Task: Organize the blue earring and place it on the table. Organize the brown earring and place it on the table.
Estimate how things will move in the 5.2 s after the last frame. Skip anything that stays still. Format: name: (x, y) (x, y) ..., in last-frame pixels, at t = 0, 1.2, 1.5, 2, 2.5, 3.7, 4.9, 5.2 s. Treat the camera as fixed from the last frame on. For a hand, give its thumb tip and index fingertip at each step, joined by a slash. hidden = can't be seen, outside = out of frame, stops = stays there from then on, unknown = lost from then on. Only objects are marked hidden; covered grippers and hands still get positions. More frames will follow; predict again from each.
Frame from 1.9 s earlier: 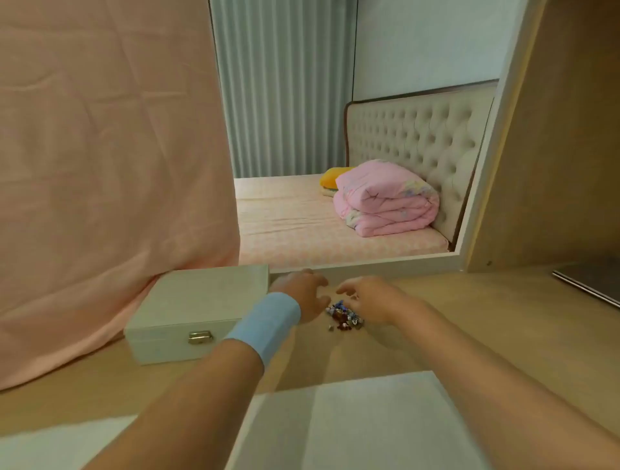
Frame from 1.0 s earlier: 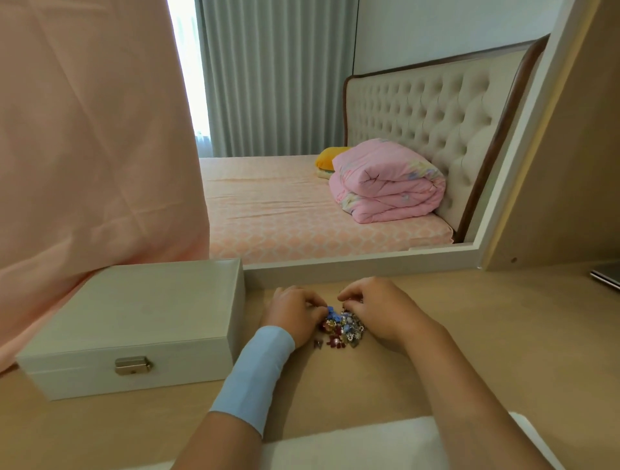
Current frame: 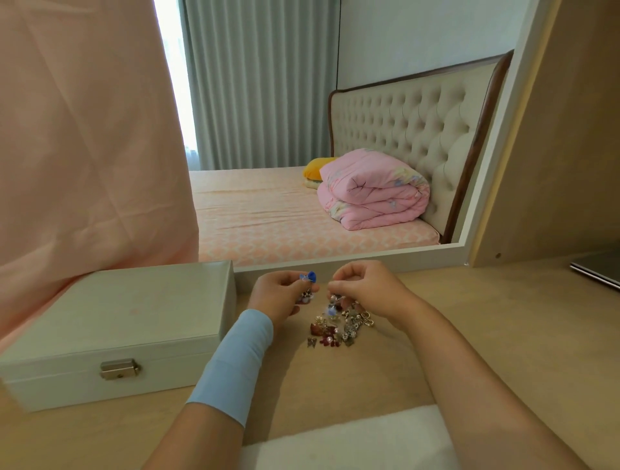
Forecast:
blue dangling earring: (307, 287) (67, 419) (29, 457) (41, 458) (40, 457) outside stops
blue dangling earring: (332, 306) (126, 362) (74, 434) (93, 428) (71, 434) (26, 435) stops
brown rosebud earring: (318, 330) hidden hidden hidden hidden hidden (315, 317) (312, 311)
brown rosebud earring: (346, 302) hidden hidden hidden hidden hidden (339, 306) (333, 303)
left hand: (307, 282)/(313, 281) (59, 414)/(68, 416) (25, 440)/(31, 439) (20, 454)/(45, 433) (11, 453)/(40, 432) (295, 343)/(310, 335) (310, 317)/(316, 312) (299, 296)/(313, 293)
right hand: (329, 288)/(333, 286) (96, 363)/(70, 360) (32, 448)/(26, 442) (73, 413)/(74, 406) (35, 456)/(49, 428) (336, 316)/(326, 317) (337, 305)/(330, 295) (339, 296)/(328, 288)

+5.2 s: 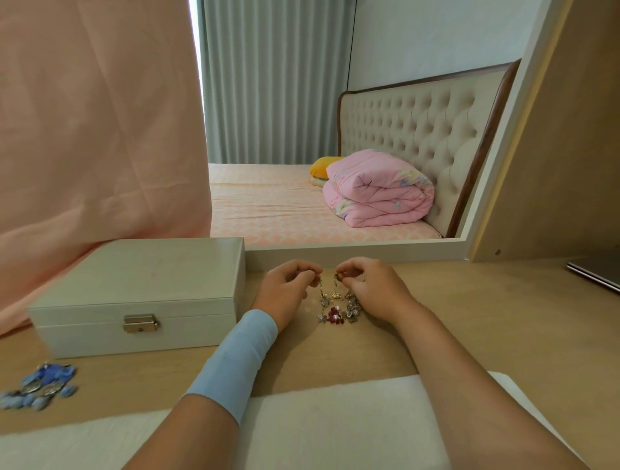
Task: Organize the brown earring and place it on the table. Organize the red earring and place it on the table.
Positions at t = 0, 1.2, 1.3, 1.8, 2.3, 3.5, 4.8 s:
brown rosebud earring: (319, 286) (155, 379) (150, 383) (150, 382) (145, 385) (142, 377) (142, 377)
brown rosebud earring: (338, 283) (184, 371) (181, 370) (170, 374) (163, 379) (156, 378) (156, 378)
red earring with pearl: (332, 317) (332, 317) (332, 317) (332, 317) (332, 317) (332, 317) (314, 295)
red earring with pearl: (339, 318) (339, 318) (339, 318) (339, 318) (339, 318) (339, 318) (336, 296)
left hand: (307, 272)/(321, 270) (160, 363)/(171, 358) (153, 365)/(163, 362) (146, 374)/(166, 356) (140, 377)/(156, 359) (335, 307)/(335, 304) (312, 289)/(323, 291)
right hand: (344, 277)/(334, 269) (189, 357)/(180, 355) (183, 353)/(174, 353) (173, 359)/(161, 361) (159, 375)/(148, 371) (349, 300)/(336, 303) (338, 292)/(337, 295)

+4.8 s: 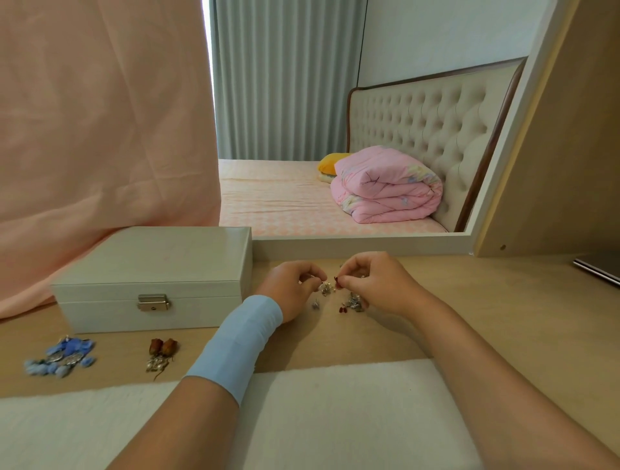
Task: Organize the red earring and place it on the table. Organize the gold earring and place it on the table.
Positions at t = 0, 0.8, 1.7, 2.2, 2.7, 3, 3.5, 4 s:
red earring with pearl: (318, 282) (269, 358) (253, 350) (259, 355) stops
red earring with pearl: (338, 283) (289, 348) (262, 352) hidden hidden hidden hidden hidden
small gold earring: hidden hidden hidden hidden (339, 285) (339, 285) (324, 267) (322, 266)
left hand: (315, 276)/(326, 278) (249, 337)/(267, 343) (244, 350)/(254, 339) (288, 310)/(298, 302) (324, 271)/(330, 271) (323, 279)/(328, 278) (326, 279)/(329, 281) (318, 254)/(320, 251)
right hand: (341, 279)/(339, 282) (281, 341)/(276, 338) (265, 356)/(260, 349) (316, 294)/(310, 289) (350, 275)/(342, 272) (337, 277)/(331, 274) (327, 266)/(321, 267) (341, 252)/(333, 247)

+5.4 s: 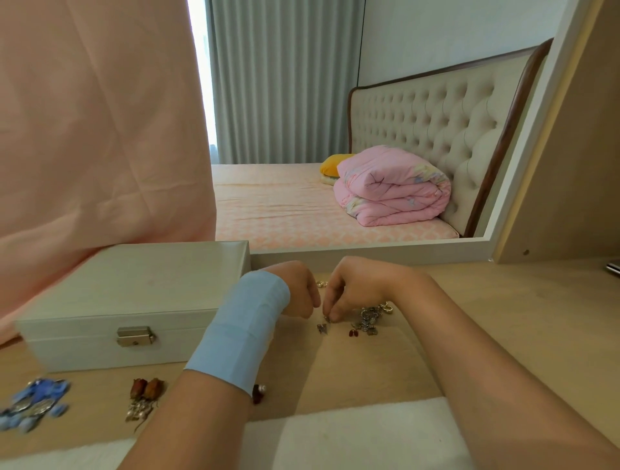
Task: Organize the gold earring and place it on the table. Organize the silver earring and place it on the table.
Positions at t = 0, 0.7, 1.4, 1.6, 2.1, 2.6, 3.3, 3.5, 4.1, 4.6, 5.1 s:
silver butterfly earring: (327, 320) (328, 308) (329, 297) stops
small silver stud earring: (351, 280) (351, 280) (351, 280) (351, 280) (366, 283) (352, 269) (328, 333) (325, 345) (325, 345) (324, 355) (320, 350)
left hand: (306, 306)/(320, 304) (317, 292)/(320, 290) (329, 273)/(333, 271) (347, 267)/(350, 261) (352, 271)/(359, 270) (330, 282)/(335, 280) (287, 322)/(309, 304) (288, 321)/(310, 313) (306, 303)/(324, 299) (324, 351)/(328, 351) (362, 316)/(367, 315)
right hand: (330, 318)/(323, 313) (335, 294)/(327, 290) (367, 265)/(361, 260) (370, 272)/(363, 268) (370, 289)/(362, 283) (354, 275)/(348, 268) (336, 324)/(322, 325) (344, 322)/(326, 320) (357, 294)/(349, 290) (370, 332)/(363, 321) (379, 314)/(380, 314)

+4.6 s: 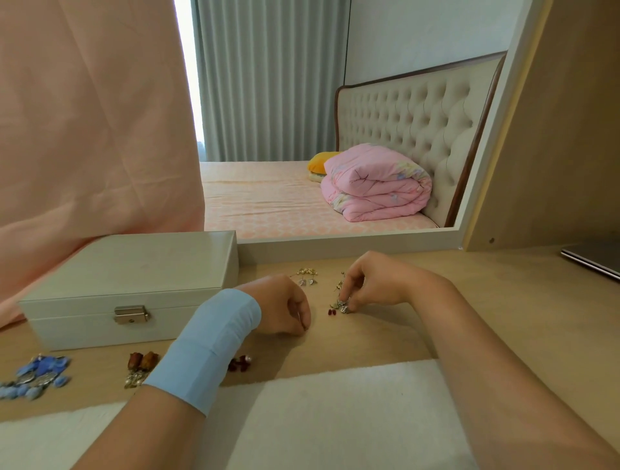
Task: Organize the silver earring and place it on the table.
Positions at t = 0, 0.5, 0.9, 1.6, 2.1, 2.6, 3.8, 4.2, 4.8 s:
left hand: (305, 326)/(308, 327) (340, 297)/(344, 295) (323, 265)/(326, 269) (317, 250)/(318, 253) (335, 256)/(338, 258) (331, 260)/(335, 258) (338, 259)/(340, 260) (342, 276)/(347, 278) (360, 270)/(364, 272)
right hand: (347, 310)/(341, 301) (354, 294)/(355, 294) (355, 261)/(353, 256) (335, 269)/(332, 269) (344, 264)/(344, 258) (347, 273)/(339, 269) (356, 268)/(350, 269) (361, 275)/(354, 272) (361, 264)/(359, 265)

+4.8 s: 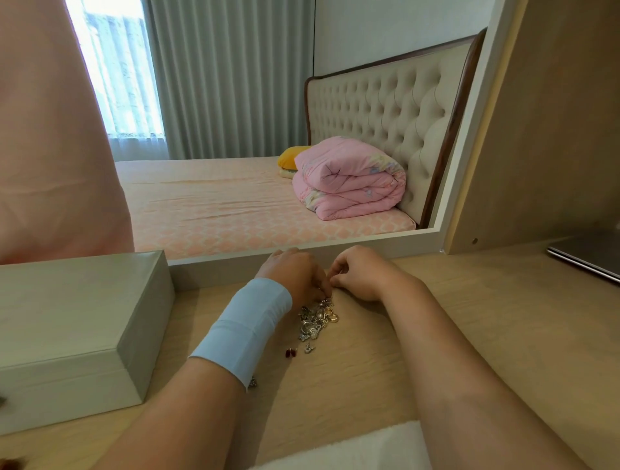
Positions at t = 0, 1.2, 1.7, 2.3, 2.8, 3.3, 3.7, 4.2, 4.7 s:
tiny silver earring: hidden hidden hidden (321, 305) (326, 314) (299, 276) (288, 327) (320, 389) (299, 390)
left hand: (327, 290)/(333, 291) (303, 310)/(307, 307) (301, 298)/(305, 300) (320, 307)/(323, 305) (326, 311)/(328, 314) (300, 278)/(298, 274) (274, 351)/(276, 346) (305, 383)/(305, 353) (301, 379)/(296, 374)
right hand: (330, 280)/(327, 282) (333, 285)/(331, 281) (307, 306)/(318, 301) (330, 292)/(323, 290) (326, 284)/(318, 286) (304, 281)/(296, 280) (290, 329)/(283, 325) (322, 391)/(310, 380) (305, 388)/(307, 387)

